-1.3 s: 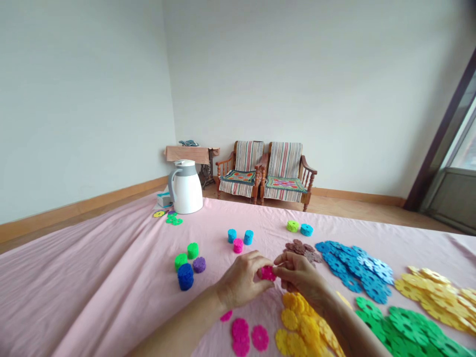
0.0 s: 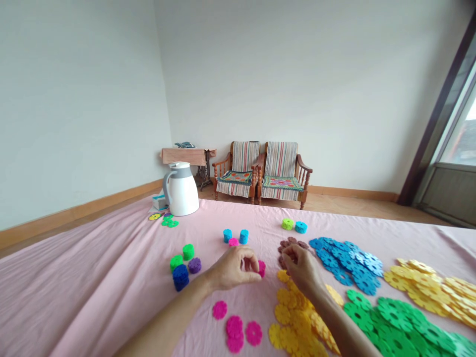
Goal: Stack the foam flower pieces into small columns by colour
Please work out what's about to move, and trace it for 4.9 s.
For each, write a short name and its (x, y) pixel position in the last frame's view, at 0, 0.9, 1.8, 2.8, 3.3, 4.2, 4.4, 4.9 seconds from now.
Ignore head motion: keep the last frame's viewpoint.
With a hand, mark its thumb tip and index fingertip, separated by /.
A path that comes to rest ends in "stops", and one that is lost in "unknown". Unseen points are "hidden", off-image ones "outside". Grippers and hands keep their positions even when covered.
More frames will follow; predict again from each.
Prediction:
magenta flower piece: (254, 333) (255, 304) (260, 264) hidden hidden hidden hidden hidden
magenta flower piece: (234, 326) (234, 326) (234, 326) (236, 327) (257, 266) (261, 264) hidden hidden
left hand: (263, 282)/(258, 276) (253, 319)/(263, 309) (259, 269)/(267, 258) (210, 296)/(217, 297) stops
right hand: (284, 255)/(284, 260) (286, 255)/(286, 261) (284, 255)/(285, 261) (242, 345)/(227, 339) (257, 274)/(252, 270) (260, 266)/(259, 261) (262, 257)/(260, 255) (242, 343)/(226, 342)

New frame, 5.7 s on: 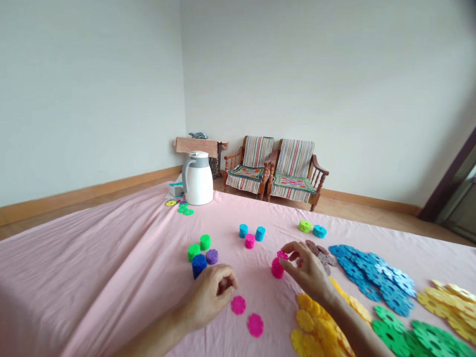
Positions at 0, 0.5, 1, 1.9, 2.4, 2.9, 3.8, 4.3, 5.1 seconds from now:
magenta flower piece: (255, 324) (255, 324) (255, 324) (255, 324) (260, 327) (264, 291) (272, 294) (281, 259) hidden
right hand: (284, 262)/(285, 258) (284, 266)/(281, 259) (280, 274)/(274, 252) (273, 332)/(258, 317) (270, 341)/(256, 329) (273, 292)/(263, 299) (277, 295)/(273, 296) (280, 261)/(279, 254) (283, 253)/(281, 251)

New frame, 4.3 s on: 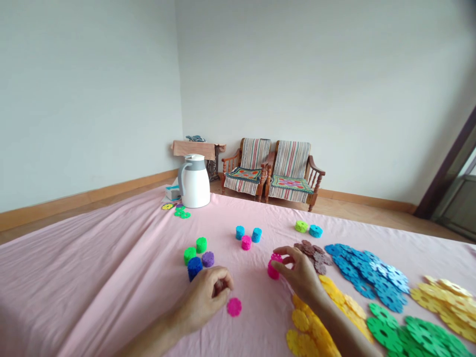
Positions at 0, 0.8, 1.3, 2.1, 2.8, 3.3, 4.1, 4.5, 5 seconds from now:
magenta flower piece: (234, 306) (234, 307) (233, 307) (268, 259) (274, 262) hidden hidden hidden hidden
left hand: (223, 293)/(232, 294) (230, 298)/(232, 295) (237, 308)/(231, 301) (240, 292)/(240, 282) (238, 300)/(240, 290) (254, 290)/(258, 276) (273, 275)/(271, 275) stops
right hand: (274, 261)/(274, 255) (277, 253)/(275, 251) (254, 290)/(246, 282) (266, 267)/(264, 255) (276, 262)/(275, 255) (290, 264)/(278, 251) (287, 267)/(276, 260) (286, 268)/(276, 266) (285, 270)/(276, 266)

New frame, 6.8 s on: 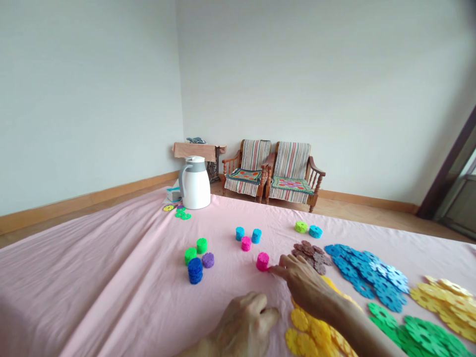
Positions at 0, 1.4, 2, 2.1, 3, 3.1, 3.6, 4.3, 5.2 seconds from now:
stack of magenta flower pieces: (263, 262) (245, 252) stops
left hand: (263, 329)/(275, 327) (256, 294)/(267, 278) (248, 225)/(242, 232) (249, 226)/(242, 232) (253, 227)/(246, 231) (253, 228)/(246, 230) (268, 323)/(277, 319) (382, 327)/(363, 308) outside/(370, 348)
right hand: (291, 279)/(269, 274) (271, 267)/(256, 261) (277, 268)/(262, 261) (277, 268)/(262, 261) (275, 271)/(261, 265) (275, 270)/(261, 264) (317, 227)/(310, 226) (342, 214)/(340, 209) (371, 231)/(370, 221)

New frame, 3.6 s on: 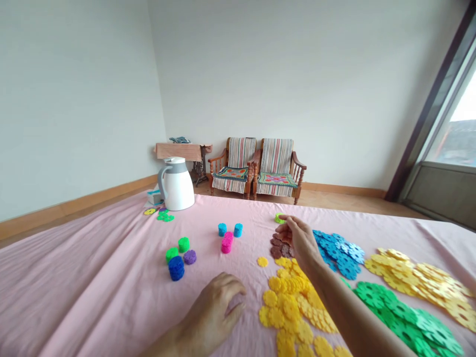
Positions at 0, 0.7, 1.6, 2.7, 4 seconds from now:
pile of small yellow flower pieces: (294, 305) (294, 305) (294, 305) (294, 305) (299, 294)
left hand: (242, 305)/(251, 301) (327, 291)/(321, 280) (340, 345)/(325, 311) (309, 326)/(320, 305) (283, 279)/(286, 262)
right hand: (286, 217)/(282, 217) (310, 203)/(308, 199) (335, 216)/(334, 207) (335, 204)/(327, 199) (299, 260)/(288, 262)

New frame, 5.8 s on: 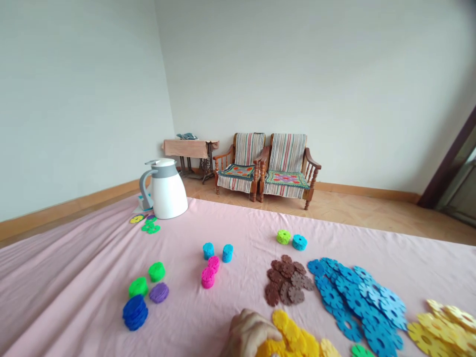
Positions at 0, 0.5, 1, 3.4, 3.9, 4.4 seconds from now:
pile of brown flower pieces: (288, 281) (288, 281) (288, 281) (287, 278) (277, 283) (275, 283)
pile of small yellow flower pieces: (296, 339) (298, 345) outside stops
left hand: outside/(281, 346) outside/(282, 349) (249, 331)/(269, 308) (279, 300)/(290, 279) (256, 305)/(261, 293) (256, 311)/(262, 294)

